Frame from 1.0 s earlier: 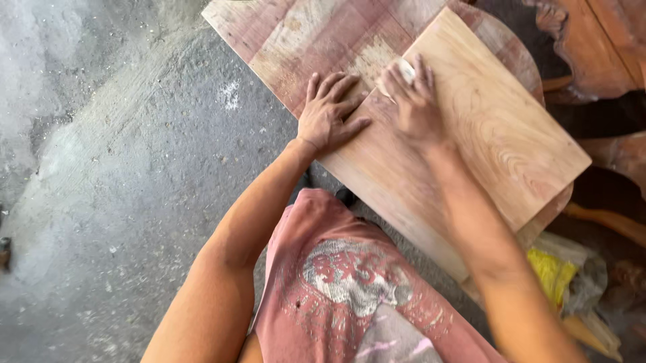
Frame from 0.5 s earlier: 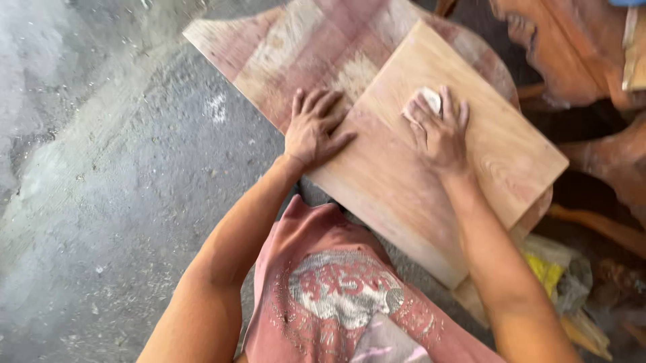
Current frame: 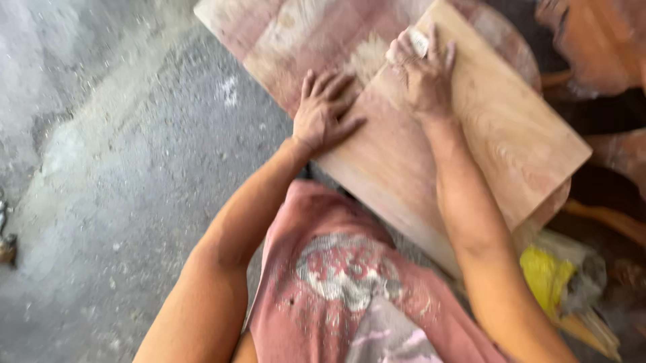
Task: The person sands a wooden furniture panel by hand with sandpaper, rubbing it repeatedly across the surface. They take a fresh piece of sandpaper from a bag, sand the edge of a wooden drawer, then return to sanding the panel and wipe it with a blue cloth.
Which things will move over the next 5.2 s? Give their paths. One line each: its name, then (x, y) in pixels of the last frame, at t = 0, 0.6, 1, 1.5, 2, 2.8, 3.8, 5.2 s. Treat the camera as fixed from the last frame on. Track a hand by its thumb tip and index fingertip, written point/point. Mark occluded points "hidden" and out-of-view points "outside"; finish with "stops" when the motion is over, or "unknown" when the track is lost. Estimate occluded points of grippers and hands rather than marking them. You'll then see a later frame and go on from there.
folded piece of sandpaper: (415, 42) (450, 41) (453, 5) (435, 70) (458, 199) (404, 186) (462, 251) (278, 105)
left hand: (362, 120)/(357, 95) (361, 120)/(355, 95) (364, 119)/(356, 91) (354, 116)/(352, 95) (360, 114)/(361, 92) (376, 115)/(394, 88) (376, 115)/(395, 88) (278, 119)/(278, 108)
right hand: (400, 78)/(401, 60) (420, 44)/(421, 27) (424, 24)/(433, 0) (406, 85)/(425, 60) (452, 191)/(465, 186) (393, 181)/(401, 166) (449, 231)/(459, 220) unknown

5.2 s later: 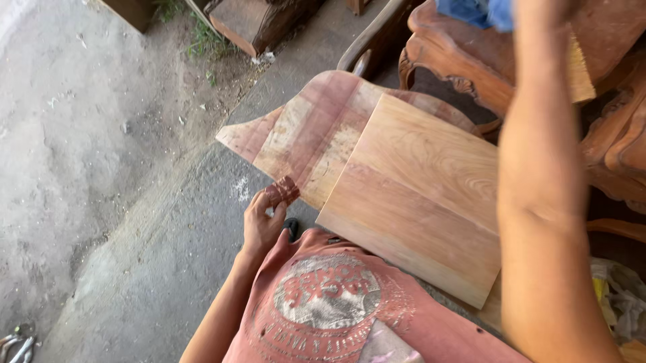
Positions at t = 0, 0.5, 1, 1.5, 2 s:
folded piece of sandpaper: (282, 192) (233, 168) (125, 141) (203, 161) (173, 175)
blue cloth: hidden hidden (132, 237) (163, 230) (192, 223)
left hand: (283, 202)/(281, 193) (230, 174)/(223, 155) (135, 148)/(112, 138) (198, 164)/(199, 151) (167, 168)/(167, 151)

